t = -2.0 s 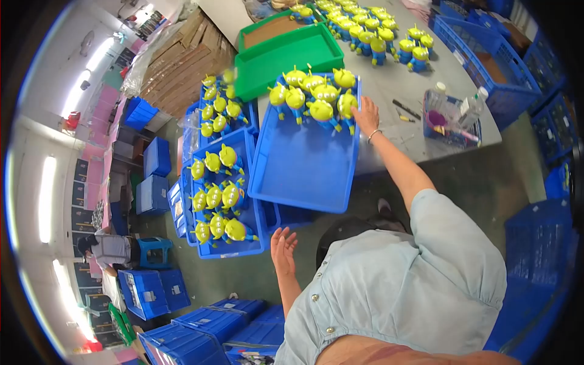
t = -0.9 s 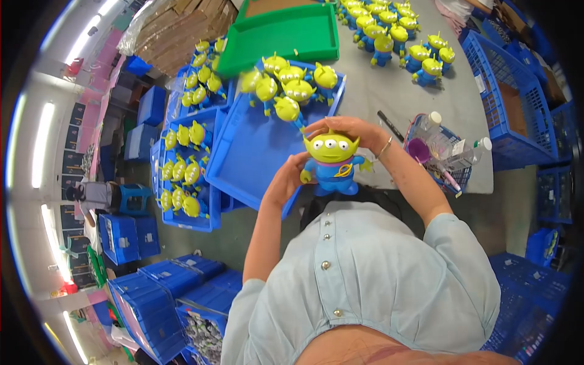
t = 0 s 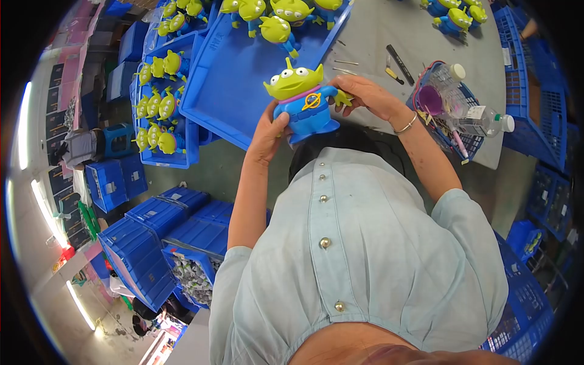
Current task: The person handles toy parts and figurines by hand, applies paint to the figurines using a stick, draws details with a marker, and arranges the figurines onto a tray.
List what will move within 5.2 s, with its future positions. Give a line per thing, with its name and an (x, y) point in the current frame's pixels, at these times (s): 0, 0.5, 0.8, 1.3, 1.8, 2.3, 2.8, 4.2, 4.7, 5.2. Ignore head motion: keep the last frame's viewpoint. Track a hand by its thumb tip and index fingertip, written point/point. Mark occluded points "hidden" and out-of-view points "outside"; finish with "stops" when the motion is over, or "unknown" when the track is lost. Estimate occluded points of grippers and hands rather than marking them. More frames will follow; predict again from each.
green three-eyed alien figurine in blue suit: (302, 101) (319, 102) (318, 104) (313, 100) (312, 97) (298, 84) (285, 89) (292, 93) (299, 92) (332, 90)
left hand: (287, 113)/(285, 97) (316, 121)/(300, 98) (315, 123)/(299, 100) (301, 113)/(296, 101) (275, 98)/(296, 101) (292, 102)/(298, 88) (284, 114)/(295, 97) (290, 120)/(292, 95) (289, 115)/(289, 95) (292, 111)/(307, 110)
right hand: (340, 79)/(328, 90) (332, 121)/(329, 87) (331, 124)/(328, 89) (328, 111)/(320, 92) (350, 93)/(338, 96) (308, 131)/(303, 99) (305, 146)/(294, 119) (307, 147)/(300, 127) (321, 116)/(323, 103) (358, 87)/(343, 79)

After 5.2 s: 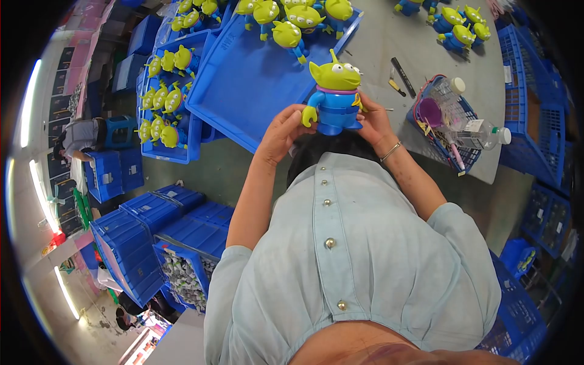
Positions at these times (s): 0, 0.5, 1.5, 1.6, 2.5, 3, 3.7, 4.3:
green three-eyed alien figurine in blue suit: (337, 95) (338, 97) (348, 87) (357, 83) (289, 125) (312, 143) (517, 233) (500, 151)
left hand: (298, 110)/(311, 111) (312, 118)/(320, 115) (293, 88)/(314, 86) (299, 83)/(320, 85) (286, 138)/(289, 119) (287, 128)/(298, 120) (309, 116)/(320, 113) (286, 139)/(289, 132)
right hand: (362, 94)/(348, 86) (354, 96)/(339, 94) (378, 99)/(367, 99) (384, 102)/(375, 100) (305, 153)/(308, 147) (324, 166)/(326, 164) (501, 254)/(503, 249) (492, 156)/(489, 156)

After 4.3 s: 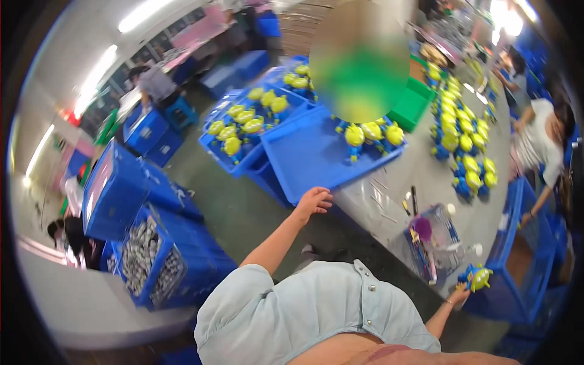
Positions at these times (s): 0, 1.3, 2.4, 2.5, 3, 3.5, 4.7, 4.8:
left hand: (323, 192)/(326, 192) (215, 209)/(220, 206) (251, 172)/(255, 172) (251, 175)/(255, 174) (231, 181)/(235, 180) (174, 193)/(178, 192) (154, 112)/(156, 112) (153, 110)/(156, 110)
right hand: (467, 282)/(464, 283) (73, 210)/(66, 237) (355, 132)/(353, 122) (354, 134)/(351, 125) (343, 133)/(352, 133) (347, 142)/(357, 139) (176, 100)/(176, 101) (180, 98)/(180, 99)

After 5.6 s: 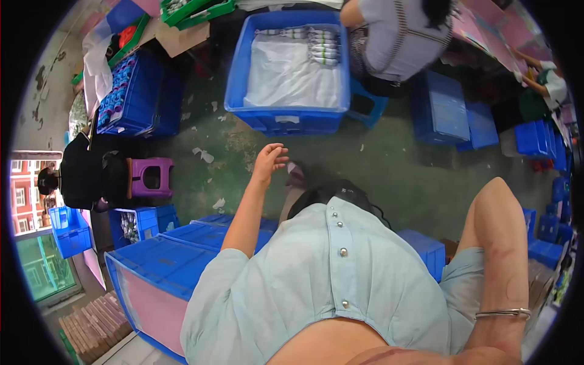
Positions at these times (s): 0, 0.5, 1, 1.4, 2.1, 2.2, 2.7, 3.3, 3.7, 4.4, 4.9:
white toy dental drill with green ring: (325, 61) (325, 61) (325, 61) (317, 51) (272, 50) (272, 50) (273, 51) (270, 58) (267, 63) stops
left hand: (279, 148)/(282, 145) (243, 122)/(246, 122) (250, 129)/(253, 131) (256, 118)/(258, 122) (257, 125)/(259, 128) unknown

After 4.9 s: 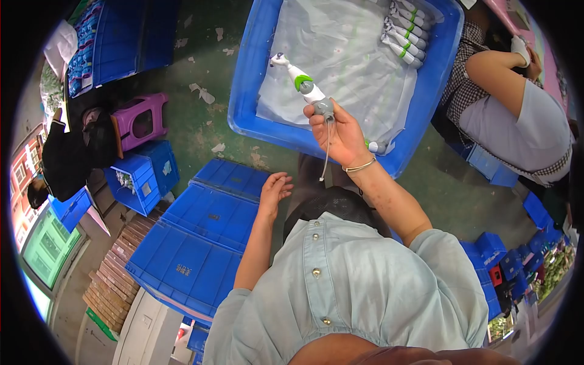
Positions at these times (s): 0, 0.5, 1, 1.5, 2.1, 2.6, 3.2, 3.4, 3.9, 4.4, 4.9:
white toy dental drill with green ring: (304, 84) (283, 114) (289, 129) (294, 131) (293, 131) (294, 133) (387, 71) (396, 65) (397, 63) stops
white toy dental drill with green ring: hidden hidden hidden hidden hidden hidden (365, 4) (365, 4) (365, 4) (366, 2) (300, 45)
left hand: (283, 178)/(286, 174) (261, 125)/(269, 121) (277, 120)/(290, 117) (281, 121)/(292, 115) (279, 121)/(290, 113) (278, 120)/(291, 110) (295, 136)/(300, 130) (288, 144)/(292, 139) (280, 149)/(286, 144) (274, 153)/(278, 148) (281, 147)/(286, 142)
right hand: (335, 99)/(310, 99) (306, 135)/(296, 125) (297, 161)/(306, 137) (299, 168)/(309, 141) (299, 166)/(309, 139) (311, 156)/(312, 138) (394, 89)/(398, 75) (405, 79)/(407, 68) (393, 45)/(395, 32) (378, 16)/(382, 9) (297, 74)/(307, 67)

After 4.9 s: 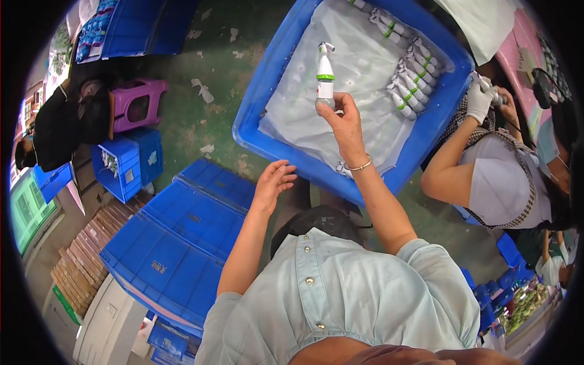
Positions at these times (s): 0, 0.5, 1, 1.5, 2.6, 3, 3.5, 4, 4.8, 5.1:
white toy dental drill with green ring: (325, 78) (308, 94) (299, 108) (367, 48) hidden hidden hidden hidden hidden hidden
right hand: (317, 106)/(326, 99) (303, 124)/(314, 119) (298, 138)/(312, 127) (368, 68)/(379, 59) outside outside outside (289, 355)/(288, 353) (255, 354)/(256, 353) (255, 358)/(255, 357)

